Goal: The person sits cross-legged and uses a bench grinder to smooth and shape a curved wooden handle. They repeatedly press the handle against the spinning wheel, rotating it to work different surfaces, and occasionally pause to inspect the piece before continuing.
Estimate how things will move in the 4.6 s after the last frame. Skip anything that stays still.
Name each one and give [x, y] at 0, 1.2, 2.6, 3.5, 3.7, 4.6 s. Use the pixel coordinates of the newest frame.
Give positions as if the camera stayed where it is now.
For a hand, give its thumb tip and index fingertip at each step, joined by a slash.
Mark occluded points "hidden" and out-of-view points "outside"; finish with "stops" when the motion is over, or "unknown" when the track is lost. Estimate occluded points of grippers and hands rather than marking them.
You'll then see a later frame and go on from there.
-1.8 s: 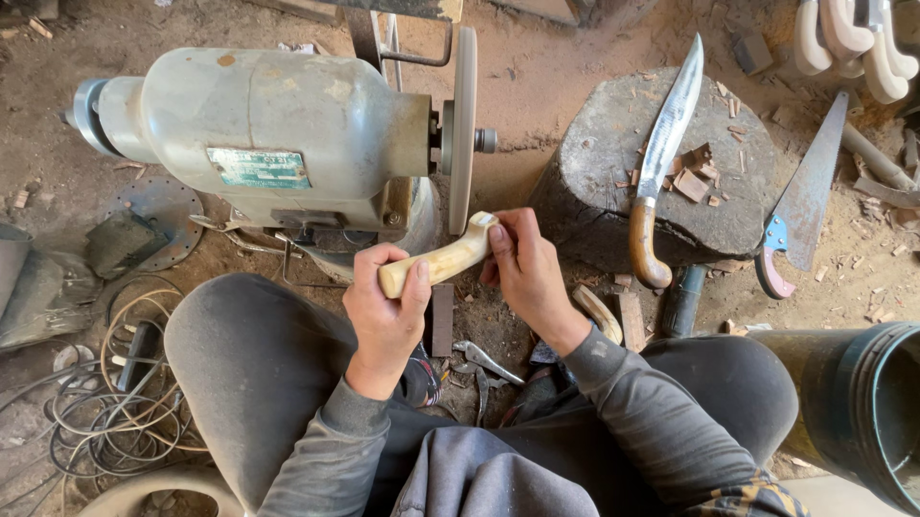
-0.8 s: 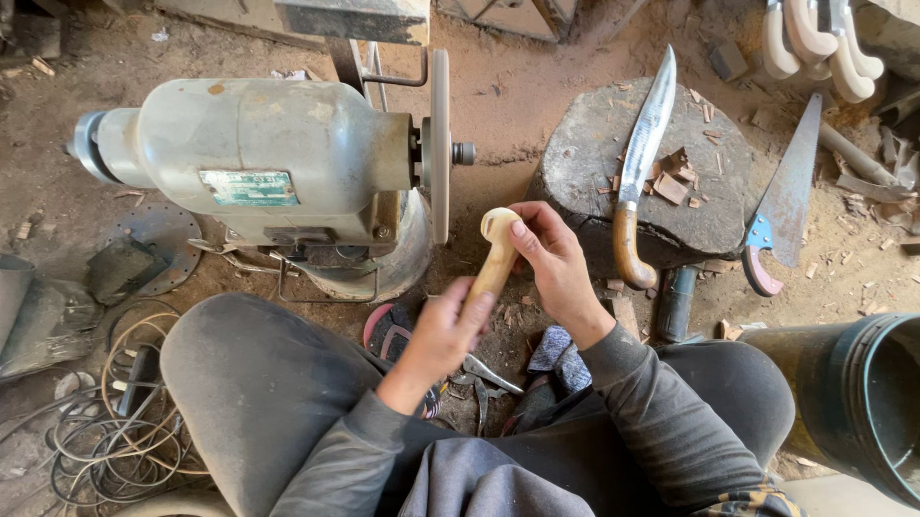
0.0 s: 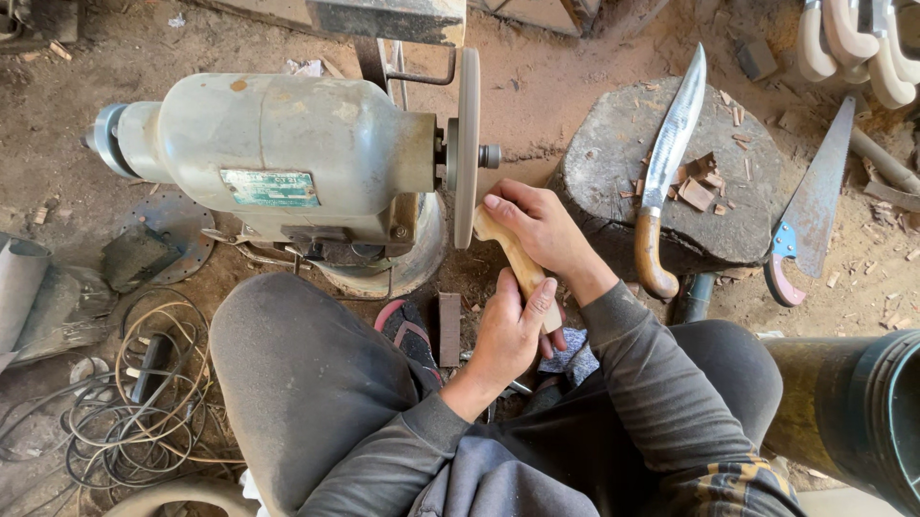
curved pale wooden handle: [522, 264] [477, 268] [535, 253] [532, 245] [542, 255] [496, 259]
left hand: [549, 283]/[542, 291] [470, 292]/[468, 314] [518, 247]/[541, 234] [514, 251]/[546, 234] [555, 288]/[552, 253] [506, 263]/[496, 241]
right hand: [490, 200]/[488, 213] [497, 211]/[490, 231] [533, 257]/[521, 261] [532, 262]/[547, 227] [531, 288]/[552, 257] [511, 269]/[504, 236]

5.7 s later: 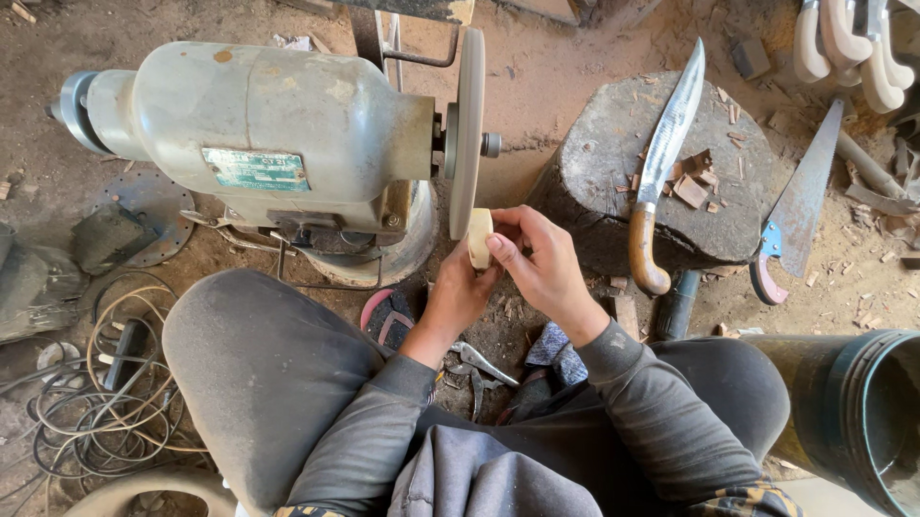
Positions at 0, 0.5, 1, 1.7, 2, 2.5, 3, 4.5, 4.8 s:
curved pale wooden handle: [480, 241] [482, 253] [485, 257] [485, 256] [486, 244] [486, 228] [487, 208] [537, 265] [500, 274]
left hand: [498, 264]/[497, 234] [507, 273]/[504, 274] [510, 275]/[509, 285] [507, 270]/[507, 278] [506, 290]/[504, 300] [493, 291]/[507, 281] [486, 263]/[508, 252] [554, 312]/[558, 315] [520, 311]/[526, 324]
right hand: [487, 239]/[495, 215] [488, 220]/[494, 224] [491, 202]/[493, 213] [495, 181]/[494, 195] [495, 174]/[494, 190] [497, 157]/[486, 168] [503, 133]/[492, 152] [549, 217]/[539, 203] [498, 219]/[498, 212]

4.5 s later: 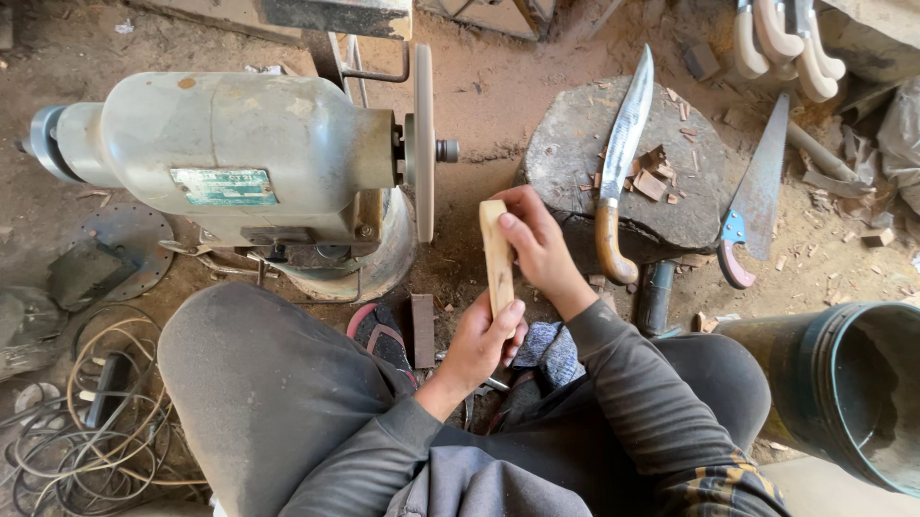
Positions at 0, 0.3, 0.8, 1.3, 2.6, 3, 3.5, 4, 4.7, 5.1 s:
curved pale wooden handle: [497, 261] [462, 273] [454, 258] [449, 238] [500, 198] [530, 233] [515, 260] [546, 241] [518, 300] [497, 251]
left hand: [516, 305]/[522, 308] [484, 307]/[492, 320] [470, 289]/[480, 300] [461, 290]/[473, 297] [484, 259]/[498, 261] [525, 281]/[515, 271] [508, 280]/[515, 266] [527, 305]/[517, 266] [508, 274]/[508, 254] [501, 278]/[492, 273]
right hand: [503, 214]/[494, 202] [454, 220]/[455, 214] [452, 191]/[455, 196] [452, 170]/[453, 180] [524, 156]/[500, 142] [533, 220]/[528, 187] [527, 272]/[499, 246] [580, 203]/[569, 170] [533, 287]/[521, 248] [517, 256]/[518, 231]

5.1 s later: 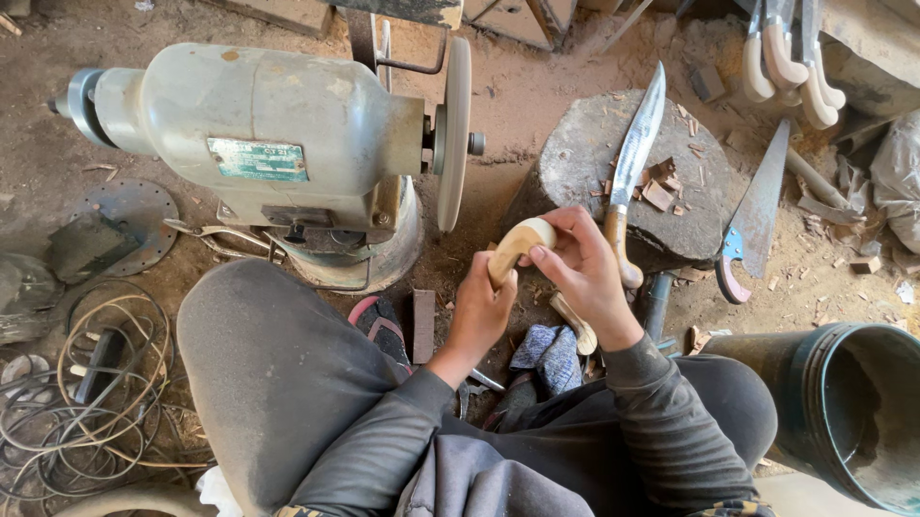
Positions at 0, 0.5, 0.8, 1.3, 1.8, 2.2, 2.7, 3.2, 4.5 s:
curved pale wooden handle: [513, 246] [472, 228] [471, 228] [470, 237] [474, 247] [473, 250] [481, 231] [511, 232] [474, 198]
left hand: [513, 273]/[505, 268] [474, 234]/[471, 218] [484, 240]/[489, 227] [496, 254]/[495, 250] [498, 275]/[500, 285] [495, 281]/[491, 297] [495, 277]/[480, 270] [510, 248]/[534, 247] [478, 218]/[490, 235]
right hand: [536, 250]/[538, 226] [487, 238]/[490, 214] [475, 235]/[484, 207] [477, 222]/[476, 195] [478, 214]/[477, 186] [475, 197]/[478, 186] [525, 192]/[498, 178] [528, 271]/[538, 250] [495, 151]/[490, 146]

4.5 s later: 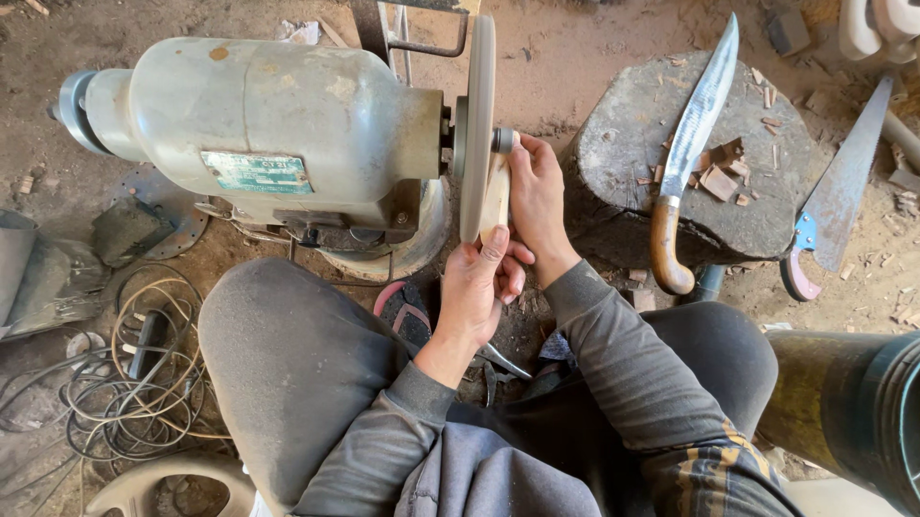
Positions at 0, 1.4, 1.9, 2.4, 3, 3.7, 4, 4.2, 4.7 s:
curved pale wooden handle: [494, 201] [490, 247] [537, 267] [502, 219] [492, 218] [539, 287] [608, 301] [638, 319] [645, 307]
left hand: [496, 229]/[511, 245] [497, 306]/[518, 297] [553, 345]/[531, 323] [512, 269]/[525, 281] [497, 253]/[515, 261] [538, 352]/[510, 294] [573, 357]/[557, 324] [614, 375]/[605, 341] [607, 353]/[591, 326]
right hand: [519, 146]/[514, 138] [497, 196]/[507, 164] [558, 230]/[543, 197] [519, 172]/[510, 165] [505, 156]/[509, 139] [526, 294]/[521, 251] [602, 276]/[609, 304] [641, 289]/[637, 315] [695, 288]/[671, 250]

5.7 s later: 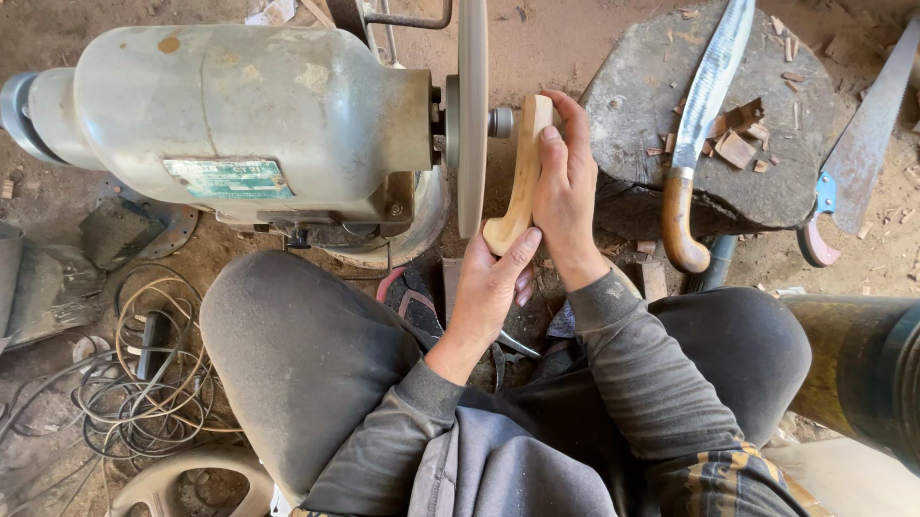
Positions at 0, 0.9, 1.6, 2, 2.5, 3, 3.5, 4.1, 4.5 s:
curved pale wooden handle: [523, 178] [500, 169] [488, 197] [476, 251] [518, 299] [529, 276] [528, 217] [511, 176] [499, 173]
left hand: [530, 236]/[523, 234] [504, 224]/[507, 221] [491, 244]/[492, 240] [479, 300]/[483, 288] [512, 356]/[477, 327] [530, 336]/[508, 317] [532, 286]/[522, 268] [510, 242]/[511, 241] [494, 241]/[502, 241]
right hand: [552, 131]/[549, 96] [525, 122]/[525, 92] [515, 141]/[515, 113] [496, 197]/[501, 163] [552, 277]/[553, 223] [556, 249]/[562, 196] [545, 167]/[536, 137] [532, 131]/[521, 104] [521, 130]/[512, 94]

